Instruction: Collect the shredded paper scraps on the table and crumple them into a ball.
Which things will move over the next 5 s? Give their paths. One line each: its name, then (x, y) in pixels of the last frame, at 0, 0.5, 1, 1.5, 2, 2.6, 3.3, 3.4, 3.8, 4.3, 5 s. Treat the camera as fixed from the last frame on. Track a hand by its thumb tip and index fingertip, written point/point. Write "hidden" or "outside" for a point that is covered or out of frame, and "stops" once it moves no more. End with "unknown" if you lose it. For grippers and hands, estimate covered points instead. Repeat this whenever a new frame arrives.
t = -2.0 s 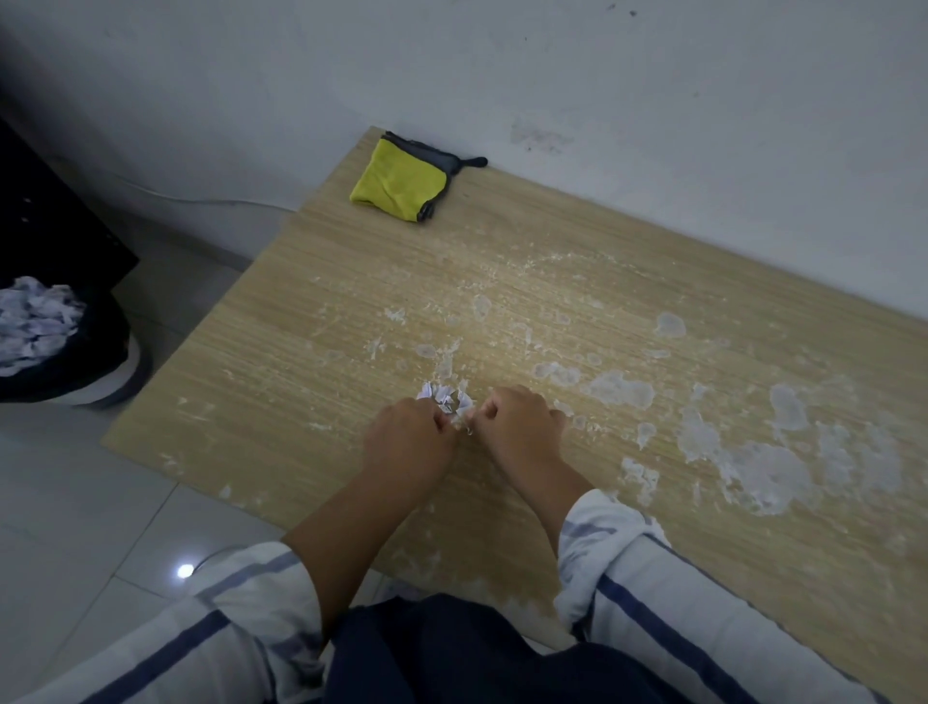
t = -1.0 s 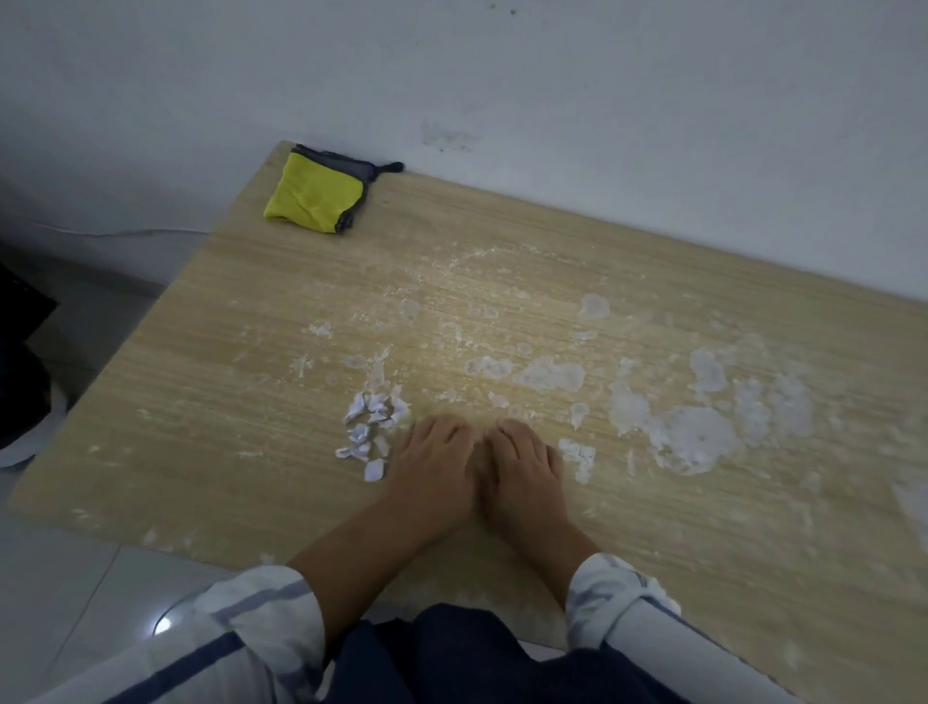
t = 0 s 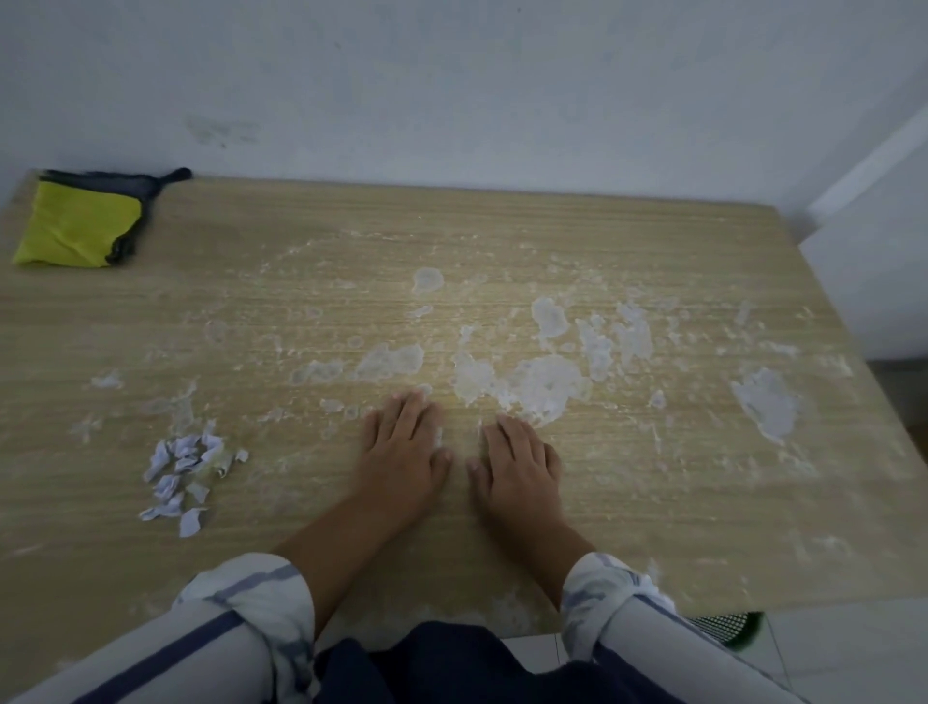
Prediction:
left hand: (449, 445)/(434, 394) (440, 421)/(429, 388) (433, 410)/(424, 386) (444, 391)/(436, 391) (434, 394)/(444, 397) (426, 402)/(441, 399) (438, 369)/(447, 369) (434, 360)/(445, 367) (369, 394)/(380, 398) (192, 479)/(214, 465) (201, 452)/(182, 495)
right hand: (476, 457)/(486, 429) (471, 432)/(483, 399) (471, 433)/(483, 407) (471, 431)/(483, 408) (471, 430)/(484, 406) (473, 433)/(484, 406) (473, 433)/(483, 406) (472, 433)/(481, 406) (411, 372)/(380, 408) (248, 438)/(247, 449) (209, 451)/(207, 464)

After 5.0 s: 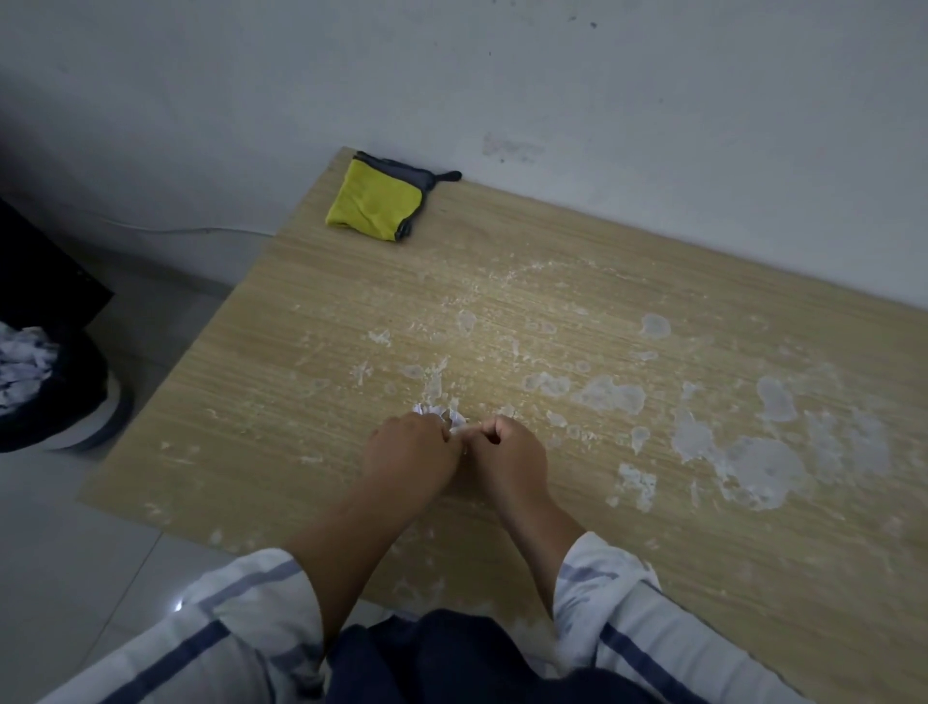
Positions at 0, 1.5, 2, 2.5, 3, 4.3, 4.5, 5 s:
left hand: (458, 426)/(438, 459) (433, 438)/(414, 454) (535, 463)/(538, 450) (684, 531)/(660, 465) (813, 543)/(786, 483) (816, 496)/(821, 477) (817, 495)/(825, 474) (819, 485)/(830, 481)
right hand: (466, 428)/(463, 439) (461, 429)/(471, 439) (562, 462)/(552, 442) (702, 517)/(700, 488) (816, 542)/(829, 521) (849, 541)/(851, 519) stops

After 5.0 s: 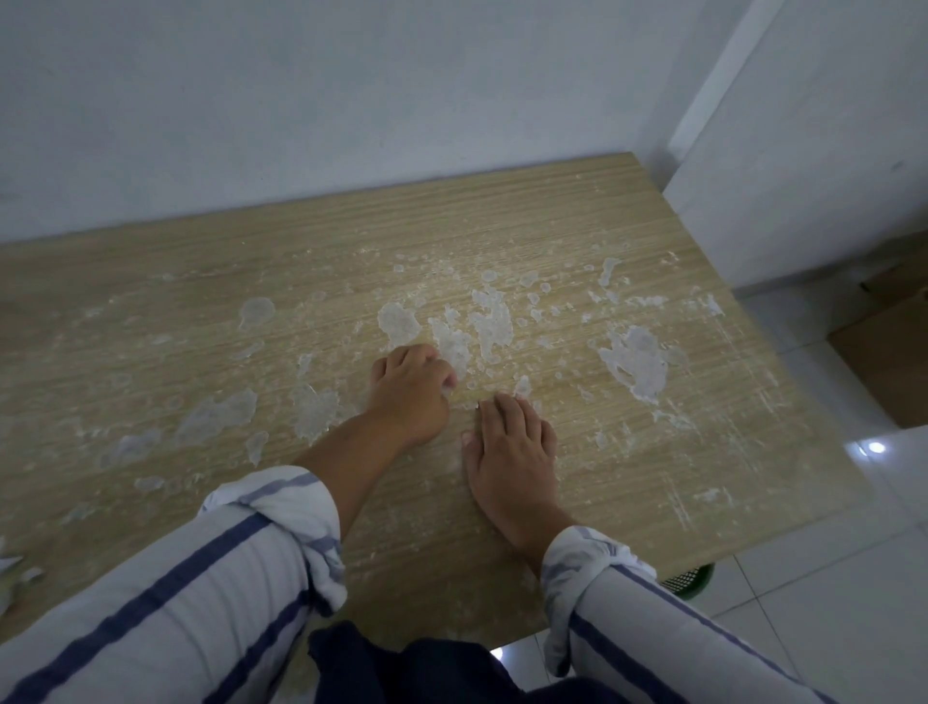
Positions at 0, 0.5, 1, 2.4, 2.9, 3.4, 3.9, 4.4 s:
white paper scraps: (10, 581) (10, 581) (10, 581) (10, 581) (10, 581) (10, 581) (5, 584) (30, 572)
left hand: (440, 391)/(456, 378) (447, 381)/(445, 381) (443, 386)/(444, 398) outside outside outside outside outside
right hand: (470, 433)/(487, 406) (471, 433)/(487, 407) (470, 434)/(485, 404) outside outside/(1, 547) outside/(13, 541) outside outside

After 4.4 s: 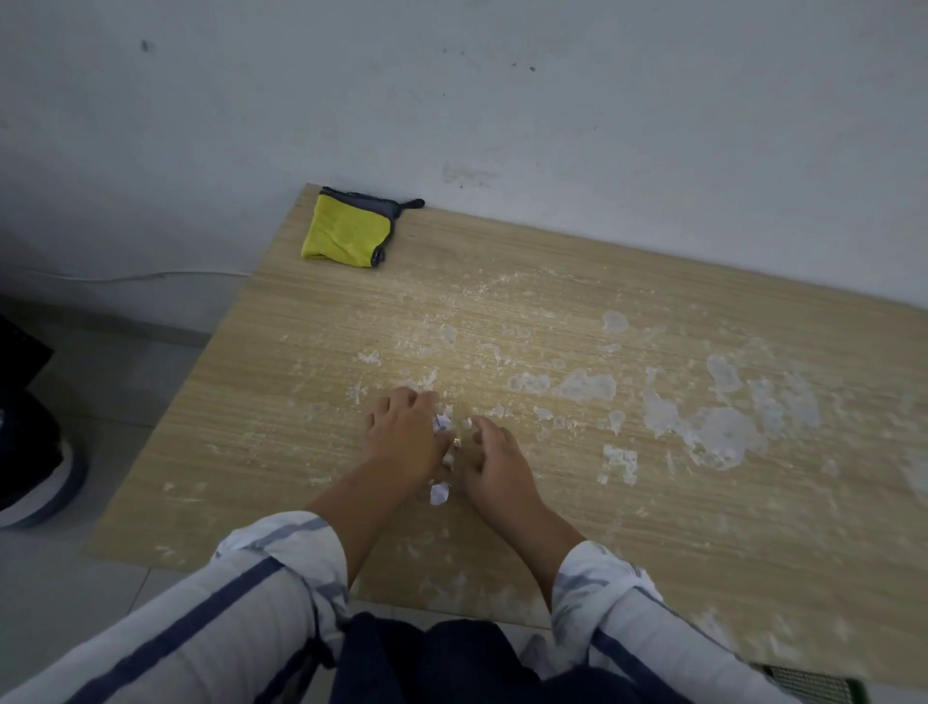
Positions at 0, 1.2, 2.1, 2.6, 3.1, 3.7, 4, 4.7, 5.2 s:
white paper scraps: (448, 438) (427, 448) (421, 449) (470, 430) (488, 442) (477, 451) (473, 453) (523, 436) (626, 468)
left hand: (450, 424)/(434, 387) (413, 462)/(411, 447) (418, 448)/(419, 444) (445, 481)/(436, 451) (462, 480)/(461, 465) (462, 444)/(466, 451) (464, 450)/(477, 450) (522, 430)/(520, 435) (628, 463)/(626, 469)
right hand: (458, 446)/(473, 407) (434, 476)/(444, 400) (419, 453)/(415, 452) (461, 436)/(464, 423) (480, 446)/(484, 438) (466, 460)/(476, 451) (466, 459)/(461, 461) (512, 440)/(520, 456) (617, 471)/(625, 482)

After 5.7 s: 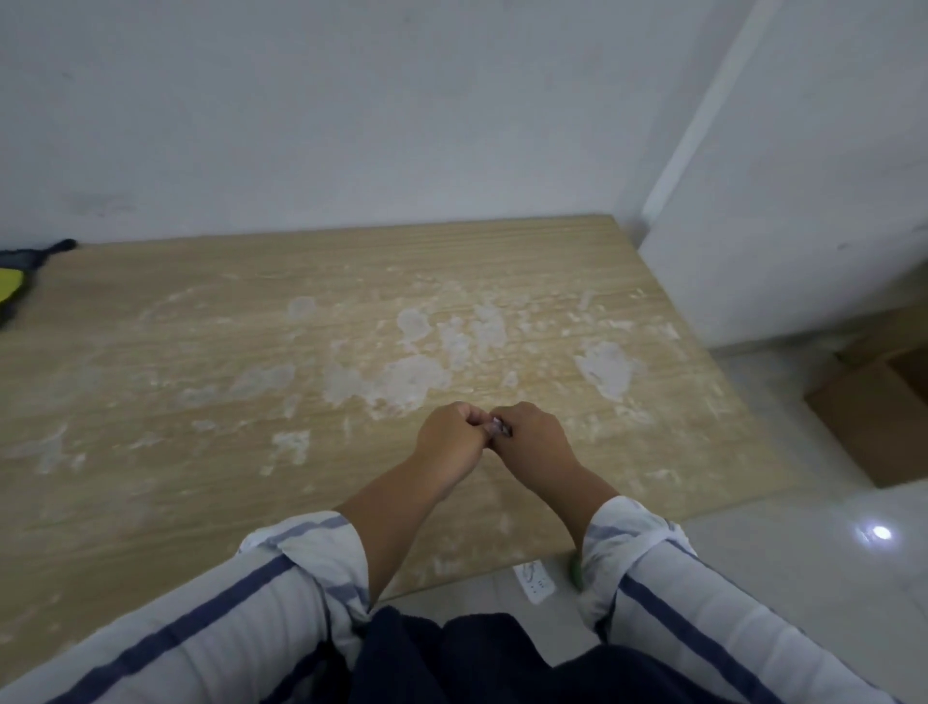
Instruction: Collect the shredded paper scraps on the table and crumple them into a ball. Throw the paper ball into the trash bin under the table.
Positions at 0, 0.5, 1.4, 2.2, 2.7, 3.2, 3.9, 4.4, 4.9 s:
white paper scraps: (497, 428) (620, 412) (883, 487) (730, 560) (702, 578) (703, 588) (703, 588) (703, 588) hidden
left hand: (495, 423)/(498, 426) (593, 415)/(600, 417) (779, 492)/(771, 458) (763, 456)/(734, 423) (764, 455)/(737, 422) (765, 455)/(737, 422) (763, 482)/(742, 446) (727, 393)/(698, 358) (422, 338)/(400, 310)
right hand: (493, 427)/(503, 440) (595, 415)/(595, 423) (811, 478)/(815, 493) (715, 551)/(704, 548) (695, 556)/(694, 551) (702, 549)/(693, 553) (817, 468)/(795, 462) (747, 380)/(723, 368) (452, 323)/(438, 312)

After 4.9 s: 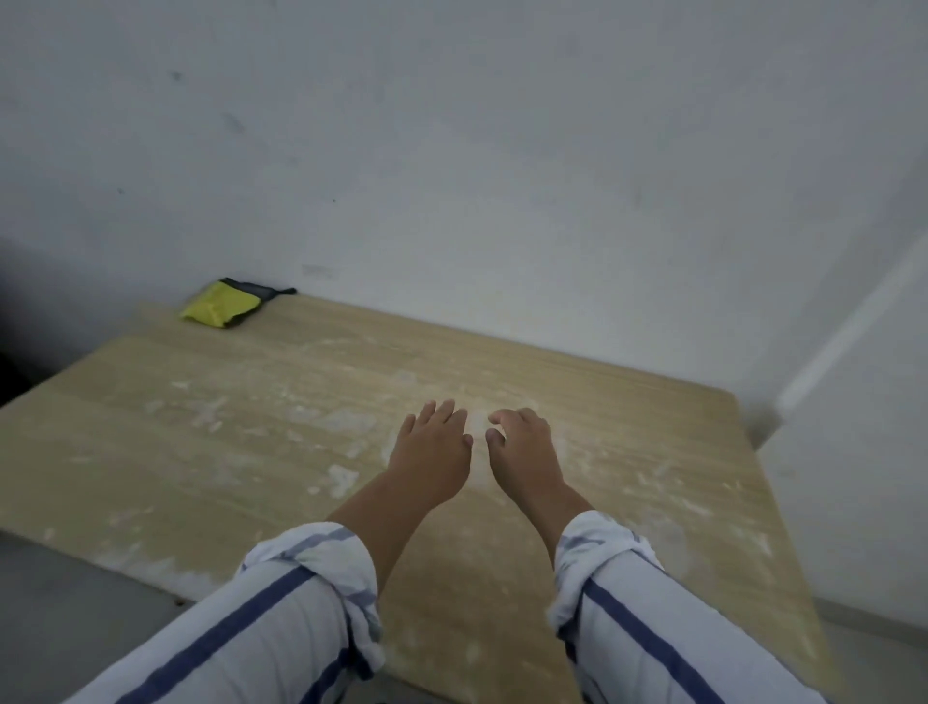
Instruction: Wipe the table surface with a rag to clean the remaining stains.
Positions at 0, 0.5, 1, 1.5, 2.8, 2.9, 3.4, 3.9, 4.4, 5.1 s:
yellow and grey rag: (229, 302) (229, 302) (229, 302) (225, 303) (250, 432) (260, 439) (301, 443) (250, 423) (214, 427) (192, 434)
left hand: (466, 432)/(461, 404) (318, 369)/(313, 352) (200, 321)/(197, 313) (200, 311)/(212, 308) (258, 447)/(268, 441) (284, 458)/(290, 435) (301, 473)/(315, 438) (268, 442)/(263, 440) (230, 452)/(229, 447) (219, 438)/(222, 413)
right hand: (497, 430)/(492, 417) (349, 367)/(349, 361) (235, 328)/(237, 323) (224, 330)/(234, 316) (252, 452)/(286, 445) (271, 454)/(301, 447) (368, 470)/(392, 452) (370, 464)/(388, 445) (325, 448)/(338, 428) (294, 433)/(305, 413)

